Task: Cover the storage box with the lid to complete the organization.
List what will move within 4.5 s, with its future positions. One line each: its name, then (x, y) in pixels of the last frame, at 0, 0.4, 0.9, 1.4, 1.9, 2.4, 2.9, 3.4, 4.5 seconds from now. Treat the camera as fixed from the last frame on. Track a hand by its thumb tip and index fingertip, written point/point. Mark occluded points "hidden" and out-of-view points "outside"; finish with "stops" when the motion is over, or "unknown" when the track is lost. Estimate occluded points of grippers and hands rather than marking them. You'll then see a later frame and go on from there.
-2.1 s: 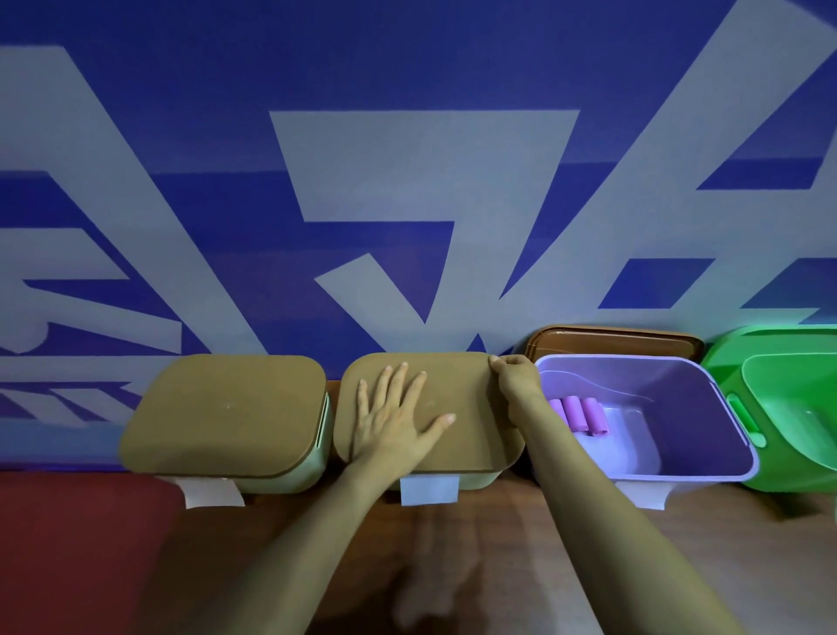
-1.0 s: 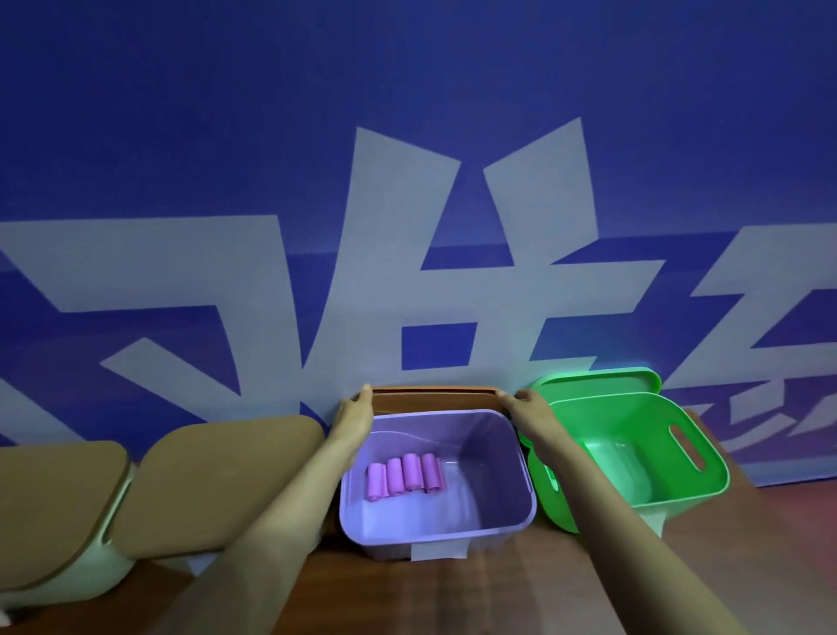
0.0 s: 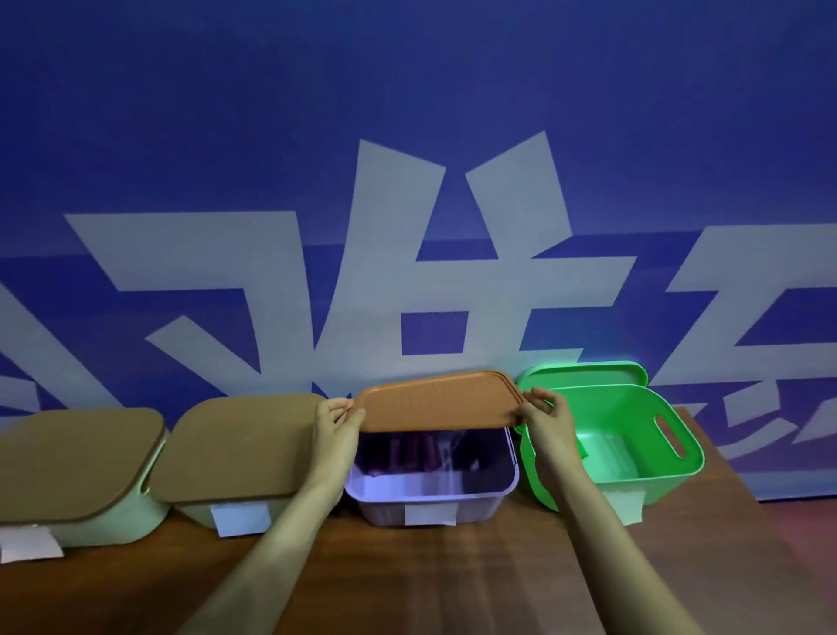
orange-brown ribbed lid: (437, 403) (431, 442) stops
left hand: (359, 409)/(354, 404) (355, 467)/(352, 434) (361, 481)/(354, 441) (405, 452)/(380, 415) (444, 459)/(408, 399) (442, 460)/(409, 398) (442, 459)/(409, 397) (373, 389)/(364, 395) (379, 397)/(371, 386)
right hand: (518, 410)/(526, 390) (499, 477)/(519, 442) (502, 463)/(516, 444) (504, 449)/(526, 432) (484, 404)/(496, 411) (484, 388)/(482, 408) (485, 389)/(484, 410) (480, 386)/(488, 406) (452, 415)/(456, 400)

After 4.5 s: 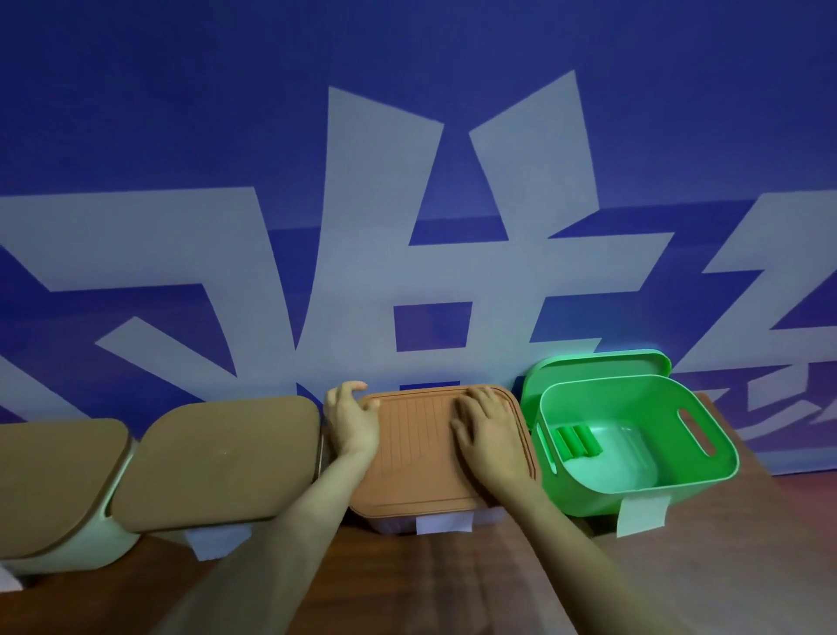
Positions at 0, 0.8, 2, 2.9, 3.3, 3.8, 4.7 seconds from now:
orange-brown ribbed lid: (432, 448) (452, 441) stops
green plastic lid: (596, 369) (596, 369) (637, 357) (648, 440) (644, 440) (637, 439) (650, 421)
left hand: (373, 399)/(363, 386) (422, 422)/(423, 388) (562, 340)/(561, 365) (581, 482)/(577, 444) (609, 465)/(554, 411) (606, 440)/(556, 402) (586, 390)/(559, 375)
right hand: (455, 417)/(459, 399) (526, 391)/(513, 386) (729, 324)/(700, 342) (722, 473)/(731, 441) (712, 444)/(717, 424) (679, 382)/(674, 408) (709, 372)/(706, 373)

